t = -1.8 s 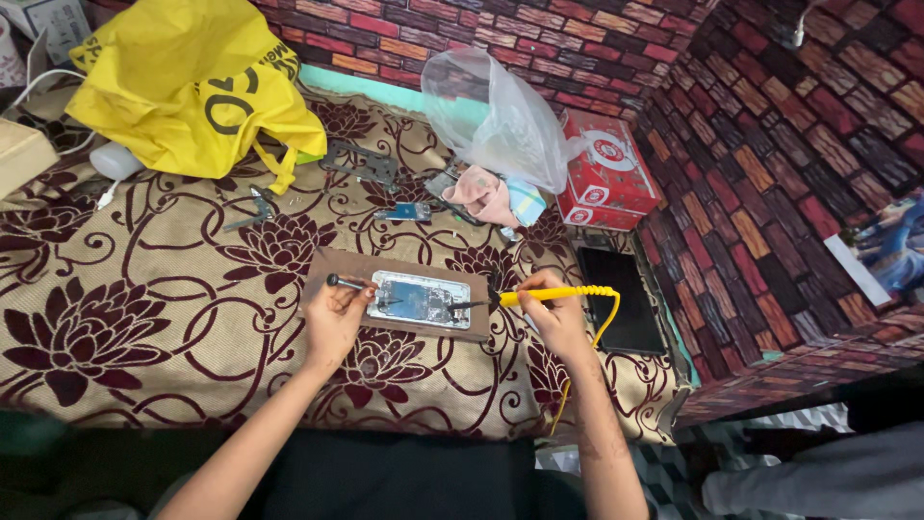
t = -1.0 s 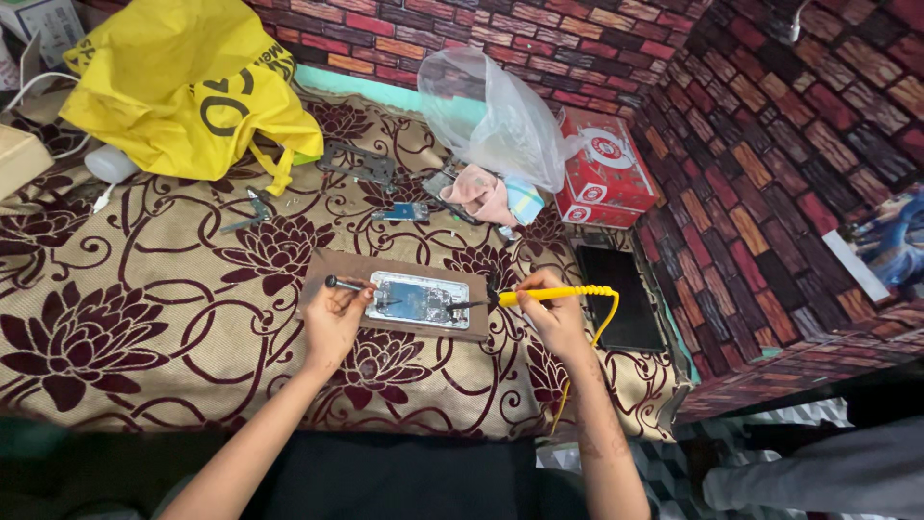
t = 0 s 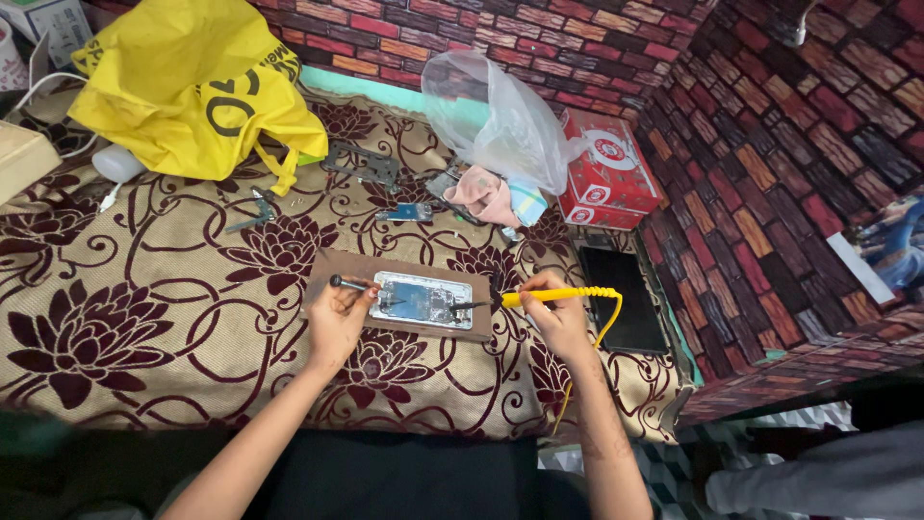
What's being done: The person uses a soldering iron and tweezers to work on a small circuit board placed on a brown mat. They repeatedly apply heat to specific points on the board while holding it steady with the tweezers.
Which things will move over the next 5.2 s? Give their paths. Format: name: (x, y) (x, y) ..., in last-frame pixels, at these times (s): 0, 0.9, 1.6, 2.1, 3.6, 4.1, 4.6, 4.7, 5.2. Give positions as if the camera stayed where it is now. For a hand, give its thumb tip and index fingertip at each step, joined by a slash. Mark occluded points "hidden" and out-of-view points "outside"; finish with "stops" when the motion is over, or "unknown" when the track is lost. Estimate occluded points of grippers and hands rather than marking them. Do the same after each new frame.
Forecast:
yellow soldering iron: (517, 298) (519, 298) (518, 299) (519, 300) (544, 292) (542, 291) (539, 293) (539, 293) (520, 305)
right hand: (523, 295)/(525, 292) (524, 295)/(526, 294) (524, 297)/(526, 295) (525, 297)/(527, 295) (556, 285)/(552, 287) (553, 282)/(550, 289) (551, 283)/(547, 287) (549, 283)/(546, 286) (525, 306)/(523, 301)

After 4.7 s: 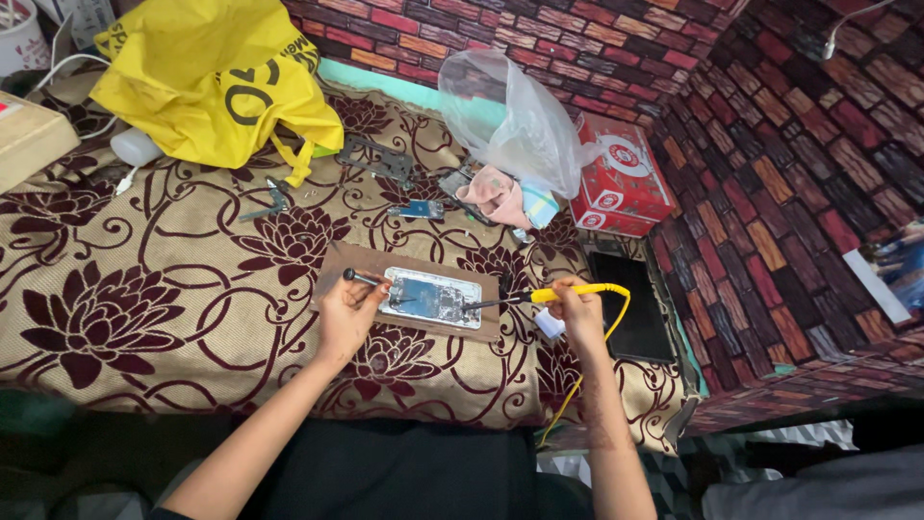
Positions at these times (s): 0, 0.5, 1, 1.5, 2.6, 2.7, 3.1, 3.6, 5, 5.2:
yellow soldering iron: (546, 295) (529, 305) (536, 298) (543, 293) (543, 296) (543, 297) (543, 300) (540, 306) (530, 311) (533, 311)
right hand: (557, 285)/(553, 288) (534, 306)/(532, 301) (545, 292)/(542, 292) (555, 286)/(550, 286) (555, 287)/(549, 288) (554, 289)/(549, 290) (553, 294)/(550, 293) (553, 300)/(553, 302) (540, 306)/(541, 305) (543, 305)/(543, 305)

